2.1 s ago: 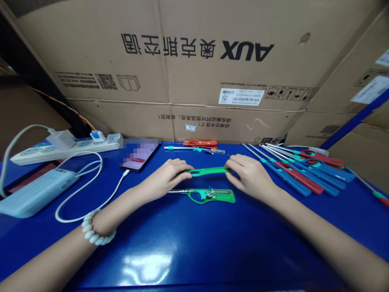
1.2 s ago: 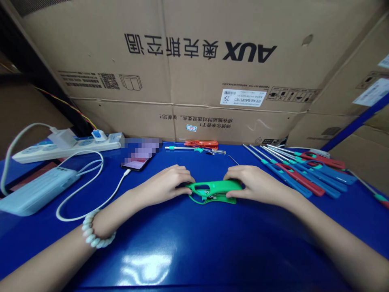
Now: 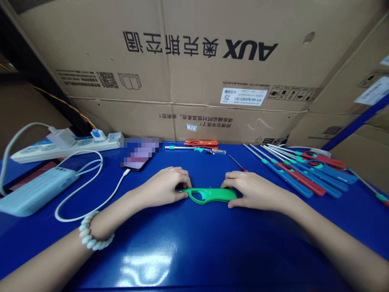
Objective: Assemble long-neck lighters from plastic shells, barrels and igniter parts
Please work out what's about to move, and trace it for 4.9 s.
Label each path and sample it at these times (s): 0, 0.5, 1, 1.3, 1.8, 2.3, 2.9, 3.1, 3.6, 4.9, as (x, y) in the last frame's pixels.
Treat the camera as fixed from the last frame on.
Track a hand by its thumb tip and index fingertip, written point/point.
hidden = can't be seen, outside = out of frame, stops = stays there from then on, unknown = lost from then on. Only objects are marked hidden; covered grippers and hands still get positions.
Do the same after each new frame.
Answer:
green long-neck lighter: (209, 197) (209, 196) (209, 197) (210, 202) (208, 190) (207, 193) (207, 193) (204, 188) (200, 176) (214, 172)
left hand: (187, 194)/(189, 193) (188, 194)/(188, 193) (186, 196)/(187, 197) (192, 198)/(191, 197) (192, 187)/(192, 187) (201, 191)/(200, 193) (200, 191)/(197, 194) (197, 186)/(194, 188) (192, 177)/(187, 180) (185, 177)/(184, 166)
right hand: (229, 207)/(225, 194) (225, 200)/(226, 195) (224, 199)/(229, 198) (227, 210)/(232, 202) (229, 200)/(233, 194) (218, 201)/(220, 199) (213, 198)/(216, 199) (215, 200)/(216, 194) (220, 185)/(218, 183) (223, 179)/(227, 178)

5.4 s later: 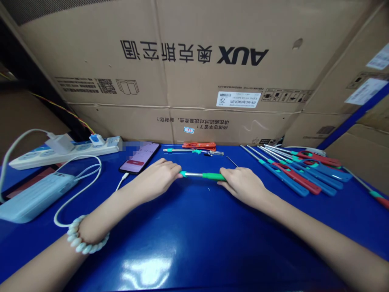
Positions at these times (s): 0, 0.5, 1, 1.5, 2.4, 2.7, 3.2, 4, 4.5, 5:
green long-neck lighter: (210, 176) (205, 189) (204, 189) (205, 191) (201, 178) (203, 186) (195, 174) (193, 174) (198, 185) (206, 193)
left hand: (183, 176)/(175, 180) (198, 194)/(189, 194) (198, 189)/(189, 194) (196, 194)/(191, 198) (193, 184)/(193, 173) (196, 191)/(197, 187) (188, 180)/(188, 178) (186, 181)/(185, 179) (189, 191)/(199, 178) (199, 196)/(210, 188)
right hand: (220, 182)/(225, 181) (215, 192)/(220, 192) (207, 193)/(216, 191) (207, 195)/(217, 193) (215, 185)/(221, 183) (213, 183)/(207, 174) (210, 191)/(206, 192) (211, 188)/(209, 191) (213, 188)/(214, 194) (210, 185)/(214, 191)

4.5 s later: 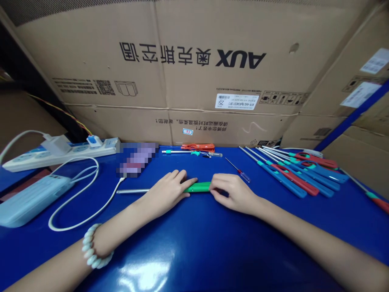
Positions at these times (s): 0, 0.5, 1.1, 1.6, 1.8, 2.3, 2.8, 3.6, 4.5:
green long-neck lighter: (197, 187) (205, 195) (206, 194) (205, 196) (206, 195) (206, 196) (207, 196) (205, 195) (205, 199)
small screwdriver: (239, 171) (239, 171) (239, 171) (239, 171) (239, 171) (239, 171) (239, 171) (240, 170) (224, 174)
left hand: (187, 193)/(197, 179) (198, 198)/(208, 190) (197, 198)/(209, 193) (200, 201)/(209, 195) (201, 201)/(210, 195) (199, 201)/(210, 195) (199, 201)/(210, 195) (198, 201)/(209, 197) (199, 204)/(211, 200)
right hand: (212, 190)/(213, 196) (209, 187)/(213, 193) (213, 190)/(214, 192) (210, 192)/(212, 192) (211, 190)/(212, 189) (211, 193)/(212, 193) (211, 191)/(212, 193) (248, 174)/(251, 178) (231, 167)/(225, 163)

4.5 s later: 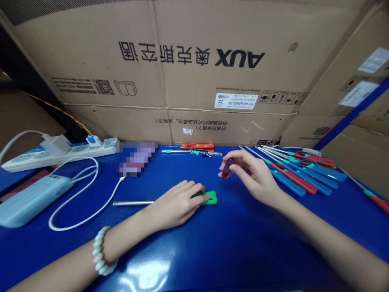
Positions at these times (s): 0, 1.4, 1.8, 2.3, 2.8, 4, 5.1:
small screwdriver: (224, 173) (223, 175) (222, 178) (226, 181) (222, 182) (224, 181) (221, 184)
right hand: (231, 166)/(225, 162) (229, 170)/(223, 164) (227, 174)/(220, 161) (223, 181)/(218, 176) (227, 180)/(210, 169) (224, 181)/(215, 177) (225, 181)/(209, 176)

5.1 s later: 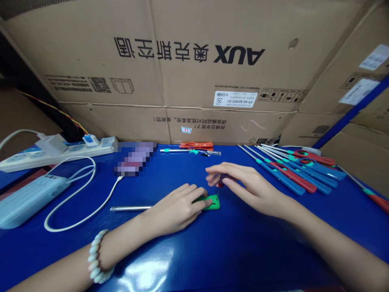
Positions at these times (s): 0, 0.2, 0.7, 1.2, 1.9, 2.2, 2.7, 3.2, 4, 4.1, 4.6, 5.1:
green long-neck lighter: (209, 202) (208, 202) (209, 202) (209, 202) (209, 202) (208, 203) (208, 204) (208, 203) (207, 205) (206, 205) (206, 202) (218, 187)
small screwdriver: (219, 184) (221, 183) (220, 185) (222, 184) (219, 181) (220, 184) (221, 182) (226, 181) (233, 163) (222, 164) (217, 176) (217, 176)
left hand: (202, 209)/(212, 204) (201, 209)/(213, 204) (201, 209)/(212, 204) (202, 209)/(213, 205) (202, 209)/(213, 204) (201, 209)/(211, 206) (202, 211)/(212, 206) (202, 211)/(214, 205) (201, 212)/(214, 207) (199, 212)/(217, 205) (199, 208)/(204, 201) (205, 211)/(208, 191)
right hand: (224, 180)/(208, 175) (219, 180)/(218, 178) (221, 182)/(212, 178) (226, 181)/(212, 182) (215, 187)/(214, 185) (224, 182)/(209, 180) (223, 180)/(213, 176) (223, 178)/(226, 176) (225, 162)/(236, 164) (222, 167)/(232, 167) (209, 194)/(211, 187) (223, 196)/(219, 192)

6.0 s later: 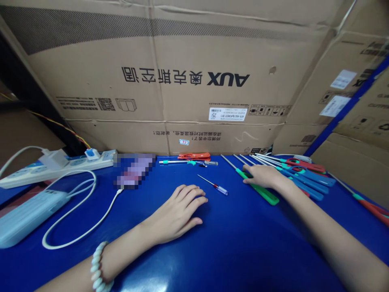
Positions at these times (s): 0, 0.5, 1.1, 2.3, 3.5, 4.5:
green long-neck lighter: (258, 187) (267, 188) (271, 184) stops
red lighter shell half: (196, 154) (196, 154) (196, 154) (192, 172) (197, 186) (190, 183)
red lighter shell half: (194, 157) (194, 157) (194, 157) (192, 176) (203, 199) (196, 200)
metal barrel with igniter: (184, 161) (184, 161) (184, 161) (189, 184) (183, 208) (183, 208)
clear lighter fuel tank: (213, 163) (213, 163) (213, 163) (218, 170) (226, 185) (211, 210)
left hand: (203, 221)/(208, 203) (201, 216)/(205, 204) (196, 206)/(200, 199) (188, 193)/(193, 182) (187, 192)/(191, 182) (179, 191)/(183, 182)
right hand: (245, 180)/(244, 172) (253, 179)/(257, 176) (216, 160)/(213, 157) (198, 196)/(191, 176) (232, 181)/(224, 186) (216, 213)/(215, 214)

